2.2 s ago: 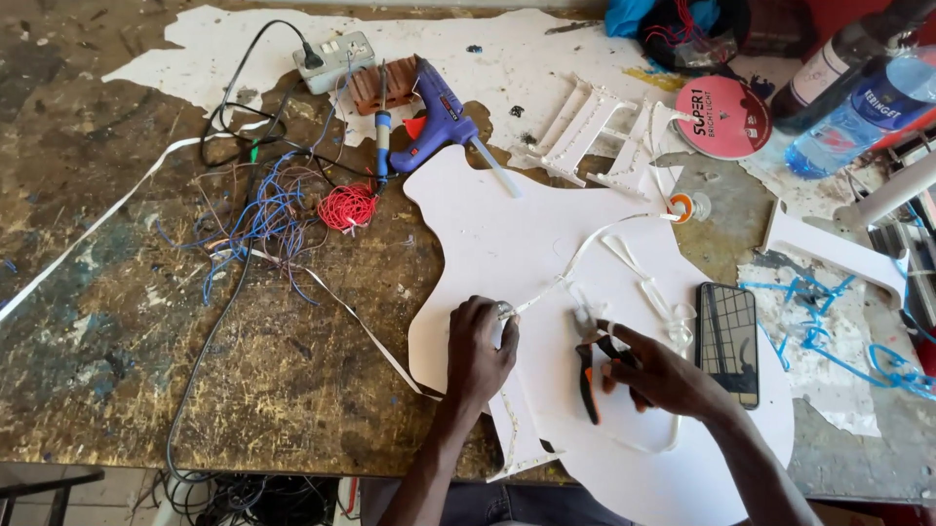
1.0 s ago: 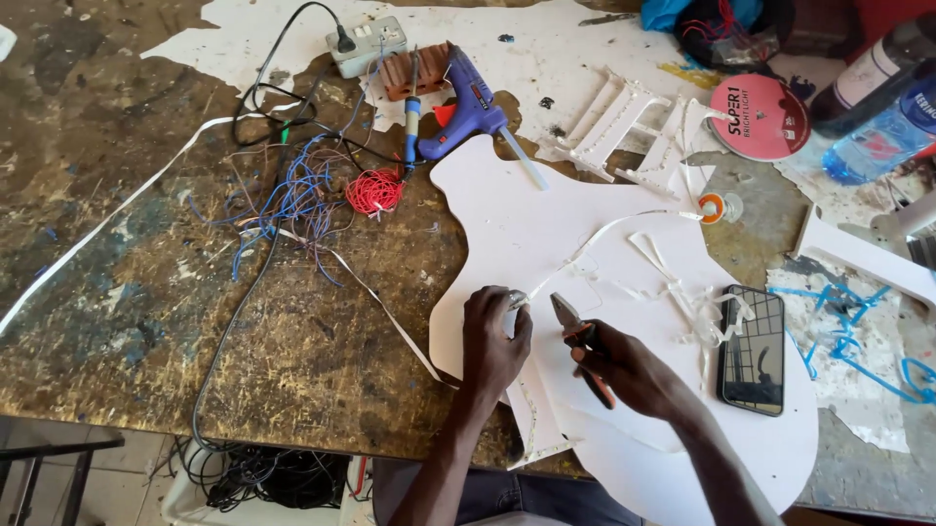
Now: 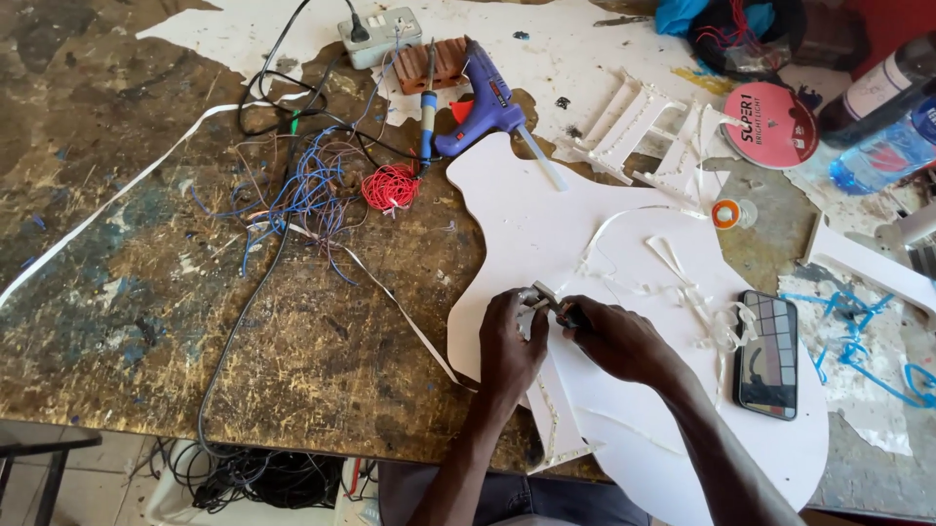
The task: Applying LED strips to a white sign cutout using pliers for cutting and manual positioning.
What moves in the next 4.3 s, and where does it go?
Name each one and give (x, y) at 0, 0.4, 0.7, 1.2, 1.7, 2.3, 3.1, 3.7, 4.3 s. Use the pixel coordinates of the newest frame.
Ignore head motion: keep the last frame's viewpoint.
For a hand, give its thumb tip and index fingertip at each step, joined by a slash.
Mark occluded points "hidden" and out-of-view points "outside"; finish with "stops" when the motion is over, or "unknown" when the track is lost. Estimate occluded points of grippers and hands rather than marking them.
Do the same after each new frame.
pliers with orange and black handles: (565, 313) (561, 315) (563, 319) (564, 311) (563, 314) (640, 318) stops
white I-shaped letter cutout with LEDs: (551, 402) (549, 398) (550, 398) (552, 400) (554, 401) (551, 391) (540, 386) stops
white LED strip: (597, 235) (595, 237) (594, 237) (594, 237) (603, 230) (623, 208) stops
left hand: (542, 310)/(537, 298) (541, 307)/(543, 303) (542, 306)/(544, 303) (546, 308)/(547, 305) (545, 311)/(545, 310) (531, 313)/(535, 299) (524, 317)/(521, 314) (516, 322)/(515, 304) (520, 319)/(515, 316)
right hand: (580, 332)/(566, 308) (574, 329)/(555, 305) (570, 331)/(553, 311) (572, 334)/(555, 306) (563, 328)/(560, 298) (571, 317)/(566, 295) (554, 305)/(548, 309) (556, 311)/(544, 314) (560, 323)/(535, 316)

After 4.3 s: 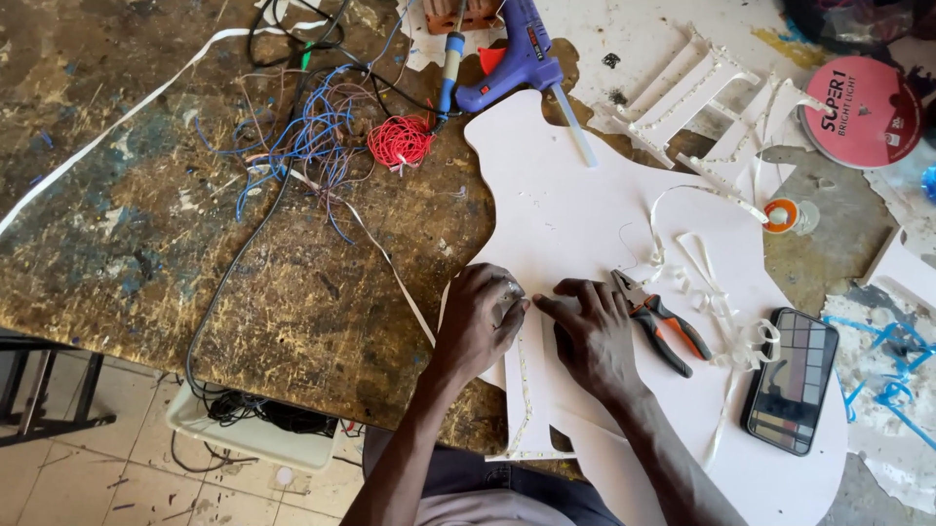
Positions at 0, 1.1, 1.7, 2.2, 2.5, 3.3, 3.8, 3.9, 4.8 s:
left hand: (523, 305)/(517, 301) (506, 301)/(507, 300) (511, 302)/(507, 302) (502, 304)/(503, 303) (501, 300)/(504, 301) (505, 304)/(503, 291) (516, 304)/(502, 304) stops
right hand: (566, 315)/(540, 304) (561, 319)/(525, 301) (558, 317)/(527, 300) (557, 321)/(522, 305) (560, 320)/(531, 298) (563, 315)/(550, 292) (546, 296)/(548, 301) stops

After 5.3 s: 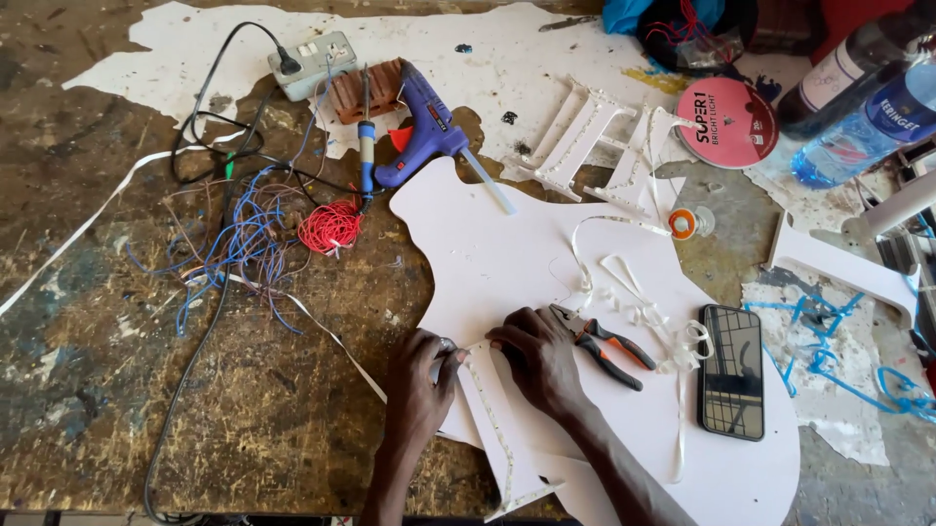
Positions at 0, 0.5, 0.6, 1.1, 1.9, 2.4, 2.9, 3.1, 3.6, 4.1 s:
white I-shaped letter cutout with LEDs: (499, 427) (499, 417) (499, 421) (499, 424) (521, 406) (508, 400) (482, 384) (476, 384) (470, 374) (450, 375)
left hand: (463, 351)/(449, 362) (463, 356)/(456, 361) (464, 358)/(456, 362) (458, 360)/(450, 364) (511, 368)/(503, 381) (519, 426)/(523, 385) (490, 411)/(495, 389) (482, 405)/(487, 391) (494, 380)/(500, 362) (497, 372)/(486, 331)
right hand: (500, 339)/(490, 333) (506, 333)/(501, 336) (503, 336)/(500, 339) (507, 343)/(505, 343) (553, 331)/(547, 328) (559, 358)/(526, 366) (549, 384)/(526, 381) (547, 387)/(519, 380) (553, 376)/(513, 359) (513, 369)/(506, 386)

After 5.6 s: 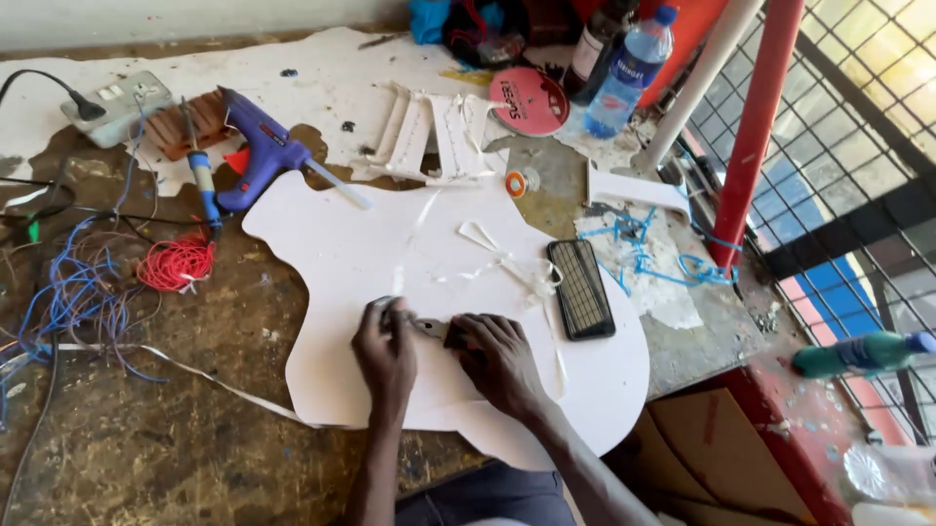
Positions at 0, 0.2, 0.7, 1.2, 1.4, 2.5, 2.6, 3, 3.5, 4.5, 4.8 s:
pliers with orange and black handles: (446, 333) (454, 318) (498, 267) (569, 250) (565, 257) (554, 221) (550, 210) (564, 217) stops
white LED strip: (412, 234) (393, 235) (401, 226) (415, 227) (406, 230) (386, 240) (393, 247) (399, 242) (301, 281) (492, 241) (434, 354)
large white sign board: (439, 314) (439, 314) (439, 314) (472, 314) (471, 309) (472, 313) (471, 313) (467, 305) stops
black smartphone: (581, 288) (581, 288) (594, 279) (649, 255) stops
left hand: (403, 306)/(408, 307) (369, 308)/(375, 311) (397, 306)/(399, 313) (407, 294)/(401, 311) (386, 304)/(381, 309) (342, 327)/(340, 341) (346, 336)/(344, 351) (342, 338)/(357, 360) (129, 402)/(157, 408) (447, 364)/(433, 373) (408, 353)/(412, 339)
right hand: (461, 354)/(455, 320) (463, 339)/(466, 304) (506, 291)/(510, 265) (574, 269)/(576, 244) (573, 278)/(575, 256) (547, 230)/(557, 207) (547, 223)/(555, 205) (396, 335)/(370, 306) (609, 252)/(596, 232) (473, 322)/(449, 293) (458, 357)/(450, 374)

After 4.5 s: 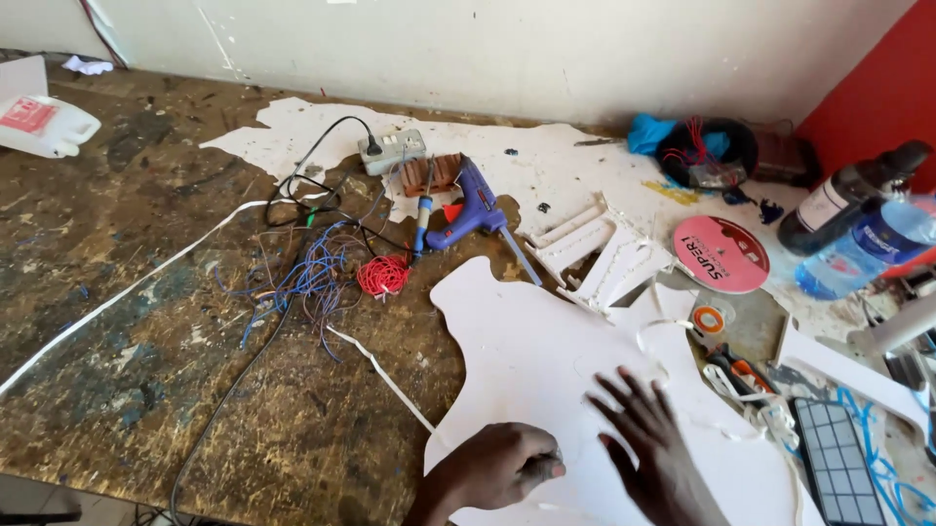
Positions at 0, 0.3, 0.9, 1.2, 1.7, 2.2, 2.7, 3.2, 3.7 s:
white LED strip: (651, 365) (550, 448) (666, 386) (648, 389) (505, 424) (551, 382) (588, 427) (679, 299) hidden
left hand: (562, 467)/(544, 468) (529, 437)/(536, 423) (515, 324)/(522, 294) (536, 386)/(538, 345) (456, 390)/(480, 395) (425, 347)/(437, 346) (499, 346)/(511, 352) (653, 286)/(644, 289) unknown
right hand: (601, 435)/(587, 397) (573, 463)/(557, 475) (625, 408)/(607, 406) (603, 398)/(590, 388) (522, 438)/(515, 425) (670, 405)/(666, 402) (668, 370)/(655, 349) (726, 303)/(720, 271) (717, 265)/(717, 254)

